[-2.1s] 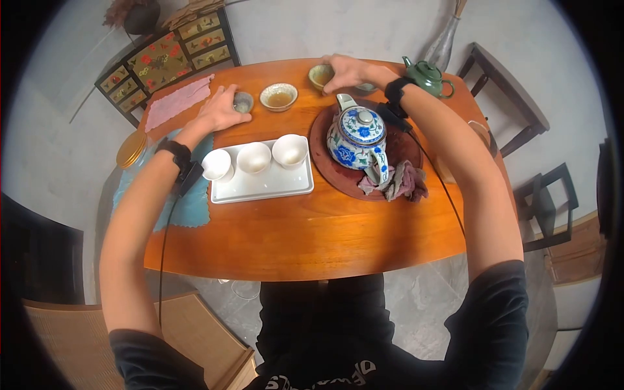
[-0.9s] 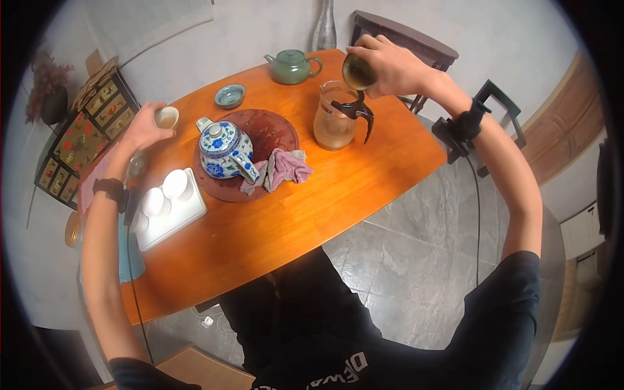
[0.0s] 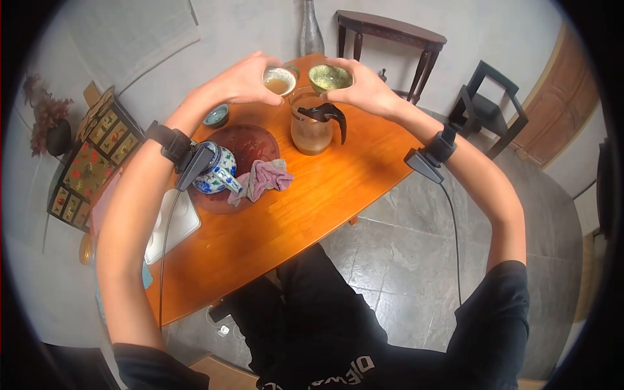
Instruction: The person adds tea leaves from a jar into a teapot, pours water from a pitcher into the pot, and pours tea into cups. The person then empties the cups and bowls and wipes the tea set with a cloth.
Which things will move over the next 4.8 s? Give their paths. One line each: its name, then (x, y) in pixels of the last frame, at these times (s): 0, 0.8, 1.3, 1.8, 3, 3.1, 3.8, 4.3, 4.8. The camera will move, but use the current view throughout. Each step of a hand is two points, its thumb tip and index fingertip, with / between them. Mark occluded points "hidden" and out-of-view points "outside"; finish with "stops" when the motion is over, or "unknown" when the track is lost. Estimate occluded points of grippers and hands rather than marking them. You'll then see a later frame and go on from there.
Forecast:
green glazed tea bowl: (330, 79) (376, 90) (379, 94) (283, 55) (178, 140) stops
cream patterned tea bowl: (279, 82) (295, 85) (306, 87) (278, 82) (161, 158) (161, 160) (157, 165) stops
purple and grey cloth: (264, 178) (264, 178) (264, 178) (264, 178) (264, 178) (264, 178) (249, 189) (262, 230) (197, 246)
left hand: (277, 99)/(278, 64) (285, 99)/(319, 78) (298, 107)/(308, 69) (278, 106)/(282, 77) (164, 173)/(156, 151) (165, 175)/(157, 152) (205, 249)/(191, 222) (221, 260)/(229, 246) (154, 255)/(166, 247)
right hand: (327, 96)/(330, 62) (370, 107)/(377, 69) (373, 111)/(378, 74) (275, 75)/(288, 27) (189, 149)/(173, 132) (189, 154)/(175, 133) (248, 193)/(253, 183) (269, 203)/(272, 193) (199, 258)/(185, 240)

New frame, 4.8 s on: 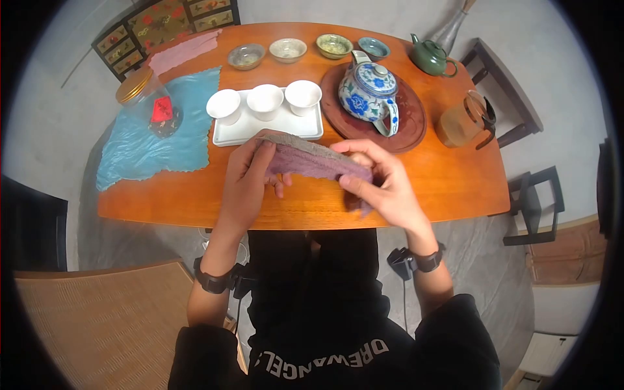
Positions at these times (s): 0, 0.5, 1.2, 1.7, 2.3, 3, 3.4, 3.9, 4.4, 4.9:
purple and grey cloth: (317, 162) (329, 61) (309, 96) (295, 55) (287, 83) (259, 67) (233, 90) (231, 82) (259, 49) (261, 19)
left hand: (269, 142)/(289, 141) (279, 156)/(284, 146) (313, 155)/(304, 121) (248, 129)/(228, 92) (255, 96)/(260, 82) (234, 123)/(226, 83) (234, 119)/(227, 88) (233, 117)/(224, 89) (234, 117)/(220, 84) (233, 118)/(216, 79)
right hand: (342, 182)/(333, 150) (341, 41)/(330, 32) (319, 112)/(314, 105) (314, 40)/(285, 38) (290, 87)/(267, 81) (262, 51)/(239, 58) (228, 89)/(212, 90) (218, 73)/(212, 76) (244, 44)/(245, 44) (264, 3)/outside

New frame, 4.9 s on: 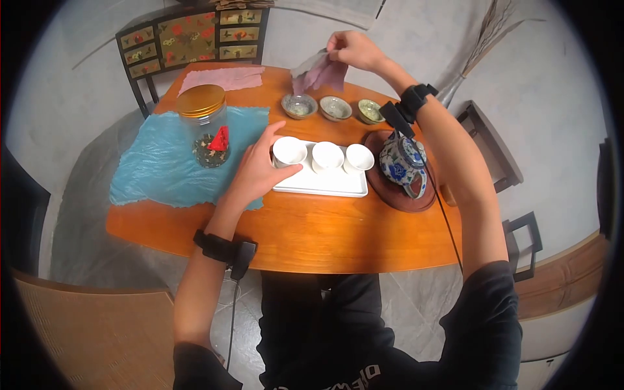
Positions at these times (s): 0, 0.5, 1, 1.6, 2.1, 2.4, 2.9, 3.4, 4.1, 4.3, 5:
purple and grey cloth: (320, 73) (328, 103) (344, 76) (359, 107) (393, 117) (392, 115) (407, 124) (461, 150) (454, 182) (445, 184) (417, 227)
blue and white porcelain teapot: (403, 161) (403, 161) (403, 161) (403, 161) (403, 161) (403, 161) (403, 161) (403, 161) (422, 181) (427, 195) (413, 183)
left hand: (297, 166)/(284, 124) (300, 167)/(284, 122) (300, 168)/(286, 124) (301, 168)/(288, 122) (297, 169)/(291, 123) (296, 174)/(291, 123) (299, 146)/(288, 105) (422, 210)/(418, 185) (437, 222)/(438, 210) (440, 242)/(444, 227) (428, 247)/(429, 227)
right hand: (332, 61)/(329, 54) (338, 107)/(324, 95) (358, 77)/(353, 68) (374, 115)/(372, 107) (404, 119)/(400, 111) (400, 120)/(396, 118) (421, 124)/(417, 118) (469, 151)/(463, 146) (462, 181)/(459, 167) (449, 189)/(440, 172) (407, 233)/(406, 213)

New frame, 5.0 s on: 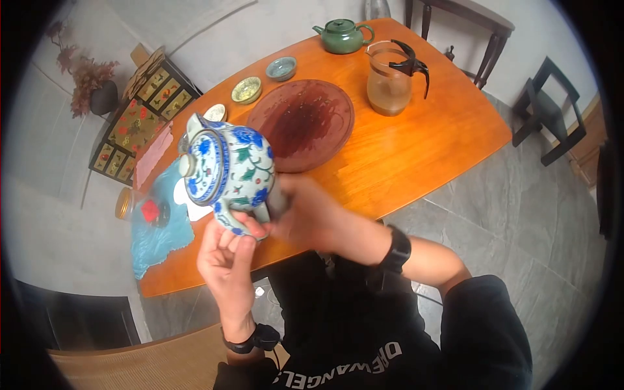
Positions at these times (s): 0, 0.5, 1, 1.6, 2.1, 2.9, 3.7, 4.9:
purple and grey cloth: (277, 202) (276, 141) (337, 143) (364, 128) (282, 196) (248, 235) hidden hidden
blue and white porcelain teapot: (229, 168) (222, 159) (261, 127) (271, 122) stops
left hand: (254, 236)/(243, 214) (245, 217)/(237, 194) (270, 165)/(272, 151) (277, 158)/(280, 145) (177, 230)/(171, 219) (168, 255)/(179, 264) (174, 254)/(183, 262) (175, 254)/(183, 260)
right hand: (254, 220)/(240, 201) (283, 143)/(273, 134) (364, 146)/(352, 131) (381, 142)/(373, 128) (298, 231)/(277, 204) (258, 257)/(246, 233) (369, 88)/(372, 80) outside/(383, 15)

